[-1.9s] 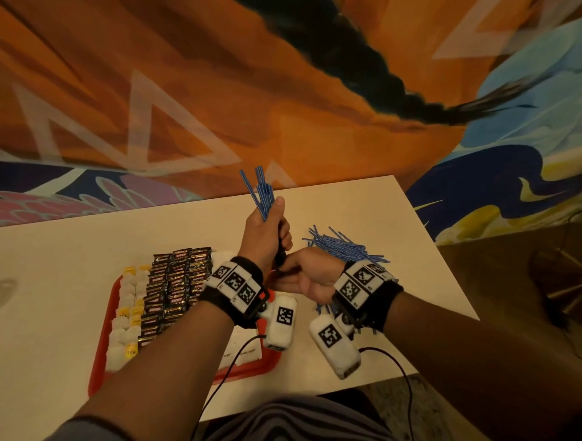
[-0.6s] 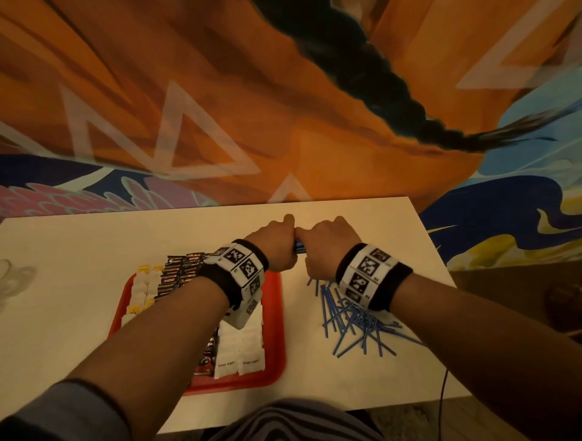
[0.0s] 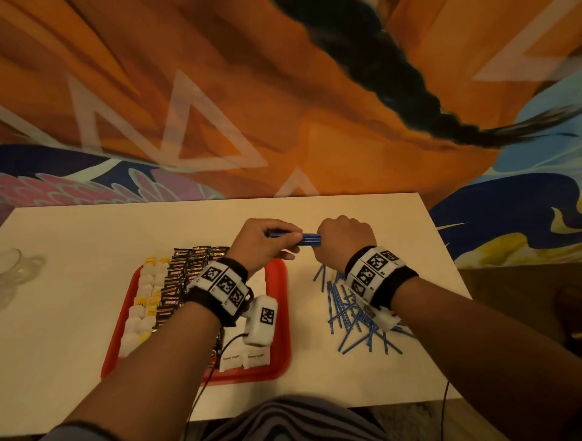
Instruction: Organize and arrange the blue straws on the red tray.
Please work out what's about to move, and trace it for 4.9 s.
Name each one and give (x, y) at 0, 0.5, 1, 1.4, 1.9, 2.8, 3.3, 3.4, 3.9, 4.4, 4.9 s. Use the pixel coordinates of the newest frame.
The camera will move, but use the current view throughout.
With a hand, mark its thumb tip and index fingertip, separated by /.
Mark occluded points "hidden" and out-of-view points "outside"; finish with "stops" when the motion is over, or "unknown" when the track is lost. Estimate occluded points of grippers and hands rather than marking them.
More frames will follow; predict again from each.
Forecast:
bundle of blue straws: (305, 239) (305, 241) (305, 239) (298, 248) (292, 249) (290, 273) (279, 275) (277, 278) (276, 282) stops
left hand: (298, 236)/(300, 232) (293, 238)/(296, 234) (302, 227)/(307, 233) (295, 222)/(289, 248) (281, 220)/(279, 243) (284, 246)/(281, 266) (283, 268)/(289, 283) (281, 274)/(286, 286) (279, 281)/(278, 288) (280, 280)/(266, 279) (265, 275)/(268, 280)
right hand: (316, 239)/(326, 239) (295, 255)/(302, 242) (305, 202)/(301, 214) (288, 268)/(292, 251) (290, 260)/(297, 253) (293, 292)/(297, 297) (287, 289)/(288, 282) (284, 298)/(285, 284) (293, 304)/(300, 296) (289, 292)/(291, 284) (280, 288)/(272, 281)

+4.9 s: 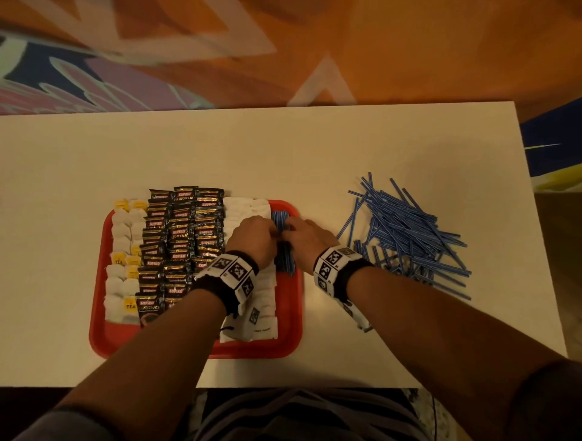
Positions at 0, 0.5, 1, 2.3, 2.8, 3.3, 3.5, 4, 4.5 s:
bundle of blue straws: hidden hidden hidden (396, 235) (376, 220) (368, 227) (367, 226) (368, 219) (350, 212)
left hand: (271, 234)/(276, 237) (274, 242)/(273, 240) (347, 232)/(329, 216) (379, 234)/(387, 223) (364, 237)/(371, 214) (371, 229)/(374, 223) (367, 224)/(374, 217) (371, 219)/(367, 205) (350, 211)/(354, 200)
right hand: (291, 249)/(281, 237) (289, 258)/(285, 240) (375, 245)/(383, 211) (438, 255)/(436, 226) (440, 257)/(437, 238) (446, 265)/(441, 248) (440, 257)/(437, 245) (386, 264)/(397, 281) (418, 267)/(417, 283)

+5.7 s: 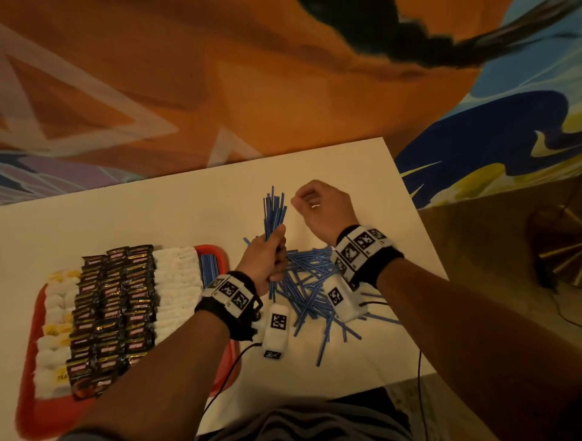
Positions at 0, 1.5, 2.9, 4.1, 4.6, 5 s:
bundle of blue straws: (274, 235) (160, 204) (173, 208) (170, 223) (157, 238) (178, 285)
left hand: (284, 226)/(277, 248) (191, 186)/(174, 228) (159, 197)/(161, 202) (141, 191)/(151, 219) (129, 213)/(140, 225) (184, 270)/(191, 288)
right hand: (294, 196)/(297, 197) (192, 188)/(167, 236) (183, 208)/(205, 201) (166, 157)/(166, 168) (181, 263)/(200, 259) (185, 327)/(195, 321)

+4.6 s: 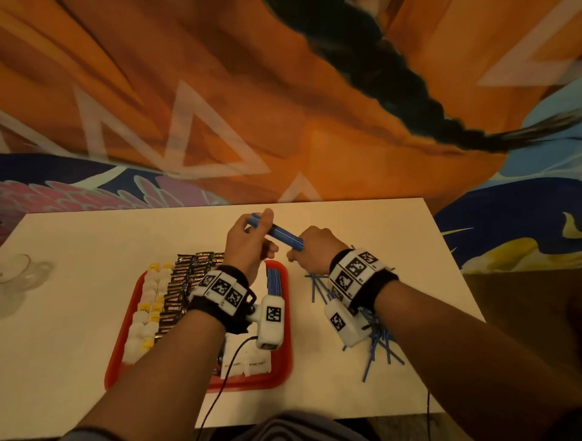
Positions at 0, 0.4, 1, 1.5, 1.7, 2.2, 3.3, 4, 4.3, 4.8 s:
bundle of blue straws: (277, 233) (272, 275) (278, 346) (279, 345) (280, 345) (278, 343) hidden hidden hidden hidden
bundle of blue straws: hidden hidden hidden hidden hidden hidden hidden (384, 294) (380, 294) (366, 282)
left hand: (271, 211)/(270, 222) (278, 265)/(282, 279) (287, 343)/(281, 339) (289, 344)/(280, 341) (286, 346)/(277, 342) (269, 333)/(270, 334) (337, 304)/(322, 274) (371, 307)/(379, 279) (369, 302)/(373, 284) (361, 289)/(362, 277)
right hand: (287, 254)/(298, 255) (272, 309)/(280, 306) (301, 355)/(306, 349) (298, 357)/(301, 351) (298, 358)/(300, 351) (283, 343)/(278, 339) (388, 325)/(391, 302) (405, 324)/(406, 303) (407, 319)/(408, 301) (410, 314)/(413, 299)

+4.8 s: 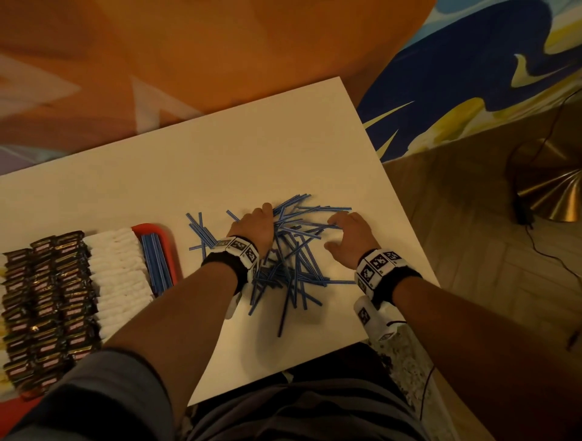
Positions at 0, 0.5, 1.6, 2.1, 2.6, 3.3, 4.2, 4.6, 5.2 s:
bundle of blue straws: (269, 218) (260, 212) (255, 203) (249, 203) (249, 206) (250, 205) (209, 210) (207, 211) (182, 210)
left hand: (264, 230)/(265, 213) (262, 216)/(256, 209) (263, 194)/(259, 221) (224, 162)/(259, 209) (234, 167)/(261, 214) (250, 191)/(256, 231) (222, 193)/(234, 226) (225, 201)/(228, 232) (187, 174)/(223, 204)
right hand: (324, 245)/(328, 224) (324, 249)/(325, 230) (293, 204)/(281, 211) (280, 206)/(269, 204) (271, 177)/(262, 200) (239, 181)/(240, 206) (244, 193)/(237, 194) (233, 198)/(232, 207) (191, 237)/(201, 209)

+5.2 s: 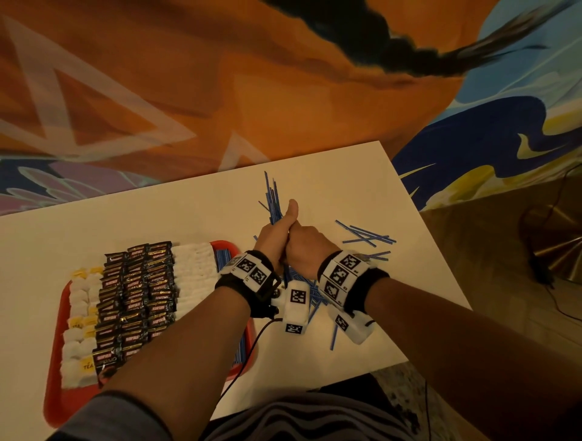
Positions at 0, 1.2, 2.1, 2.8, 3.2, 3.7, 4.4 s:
bundle of blue straws: (277, 225) (237, 184) (242, 188) (222, 187) (216, 181) (198, 184) (199, 203)
left hand: (299, 195)/(300, 225) (260, 177)/(245, 203) (222, 189)/(211, 194) (213, 203)/(217, 156) (190, 174)/(181, 163) (176, 183)/(178, 178) (192, 184)/(190, 194)
right hand: (284, 245)/(287, 227) (265, 242)/(248, 236) (257, 203)/(252, 179) (216, 182)/(227, 187) (230, 183)/(241, 186) (193, 205)/(196, 165) (198, 234)/(194, 223)

